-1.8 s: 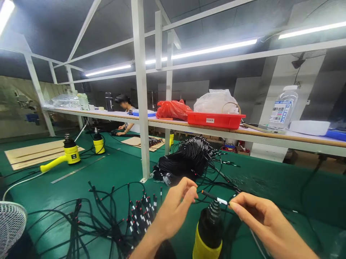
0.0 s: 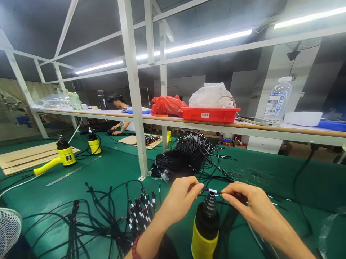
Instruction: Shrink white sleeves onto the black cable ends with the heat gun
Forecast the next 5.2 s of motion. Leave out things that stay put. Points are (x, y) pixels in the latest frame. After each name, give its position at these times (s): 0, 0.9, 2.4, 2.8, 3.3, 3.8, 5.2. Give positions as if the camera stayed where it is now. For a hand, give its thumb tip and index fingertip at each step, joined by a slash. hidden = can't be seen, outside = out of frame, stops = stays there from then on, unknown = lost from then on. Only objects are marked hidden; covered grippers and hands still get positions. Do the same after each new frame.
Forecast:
left hand: (203, 183)/(201, 196) (201, 182)/(200, 197) (200, 189)/(202, 190) (198, 179)/(195, 200) (200, 187)/(201, 191) (201, 182)/(197, 199) (203, 185)/(202, 193)

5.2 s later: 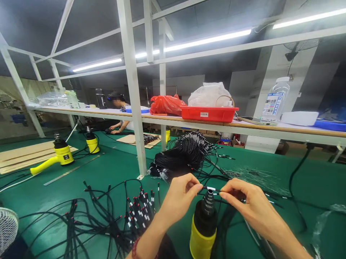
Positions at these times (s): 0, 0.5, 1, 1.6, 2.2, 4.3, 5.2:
black cable with white sleeve: (211, 189) (211, 190) (212, 189) (211, 190) (282, 184) hidden hidden
black cable with white sleeve: hidden hidden hidden hidden hidden (208, 218) (214, 191)
left hand: (202, 184)/(201, 191) (199, 178)/(194, 199) (202, 185)/(201, 187) (200, 178)/(195, 197) (186, 191)/(184, 198) (201, 218)/(203, 223) (199, 182)/(196, 199)
right hand: (220, 191)/(222, 199) (221, 191)/(224, 206) (220, 191)/(227, 204) (220, 191)/(224, 209) (281, 192)/(272, 194) (227, 224)/(232, 238) (220, 188)/(228, 201)

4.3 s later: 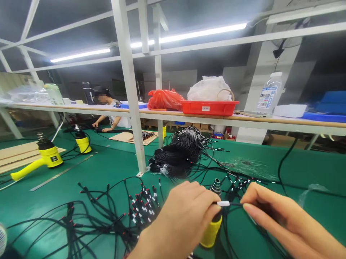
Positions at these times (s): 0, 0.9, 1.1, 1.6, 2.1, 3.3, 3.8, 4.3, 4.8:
black cable with white sleeve: (223, 204) (223, 179) (220, 178) (220, 178) (219, 178) (216, 176) (217, 177) (219, 177) (220, 177)
left hand: (219, 204)/(219, 209) (209, 172)/(207, 188) (209, 171)/(205, 186) (209, 172)/(207, 183) (209, 174)/(207, 182) (207, 172)/(206, 178) (209, 172)/(207, 182) (209, 175)/(212, 176) (210, 176)/(215, 176)
right hand: (242, 207)/(245, 219) (229, 176)/(235, 187) (225, 175)/(234, 186) (225, 175)/(233, 185) (225, 176)/(232, 185) (226, 178)/(226, 185) (227, 179)/(228, 188) (228, 178)/(229, 186) (229, 177)/(230, 184)

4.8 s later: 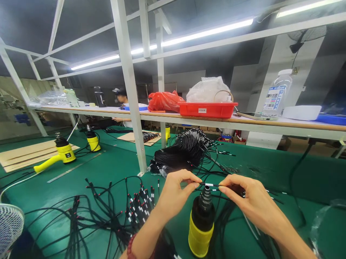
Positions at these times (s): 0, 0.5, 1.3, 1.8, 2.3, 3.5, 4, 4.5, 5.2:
black cable with white sleeve: (209, 185) (208, 183) (208, 186) (208, 185) (208, 185) (250, 168) (304, 236) hidden hidden
left hand: (198, 183)/(203, 183) (199, 181)/(198, 185) (199, 182)/(201, 184) (199, 179)/(196, 191) (197, 176)/(194, 189) unknown
right hand: (219, 185)/(220, 193) (218, 186)/(220, 197) (218, 184)/(223, 197) (217, 183)/(225, 200) (217, 182)/(223, 200) (260, 174)/(248, 180) (305, 234)/(307, 240) outside outside

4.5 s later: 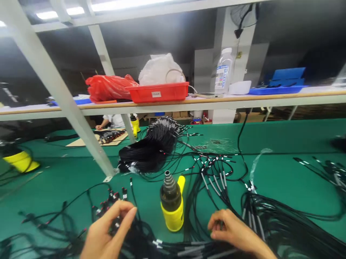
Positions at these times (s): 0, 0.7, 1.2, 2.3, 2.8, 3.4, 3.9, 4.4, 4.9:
black cable with white sleeve: hidden (157, 243) (164, 249) (165, 175) (165, 174) (165, 174) (162, 174) (162, 175) (164, 173)
right hand: (215, 234)/(211, 231) (208, 225)/(208, 228) (184, 256)/(184, 258) (168, 171)/(181, 175) (170, 169)/(181, 175) (169, 171)/(178, 179) (169, 172)/(177, 182) (170, 172)/(176, 182) (171, 171)/(178, 179)

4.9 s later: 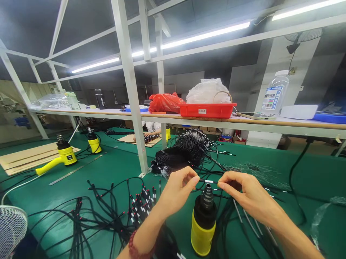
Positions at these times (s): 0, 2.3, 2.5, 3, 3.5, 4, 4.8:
black cable with white sleeve: hidden hidden hidden (183, 257) (193, 233) (211, 183) (210, 182)
left hand: (199, 177)/(199, 183) (175, 231)/(177, 234) (173, 240)/(175, 244) outside/(187, 258) (194, 233)/(195, 240) (204, 184)/(202, 188) (201, 177)/(194, 188)
right hand: (217, 182)/(221, 192) (249, 215)/(252, 222) (238, 246)/(241, 256) outside (224, 248)/(222, 246) (223, 182)/(228, 193) (215, 180)/(225, 188)

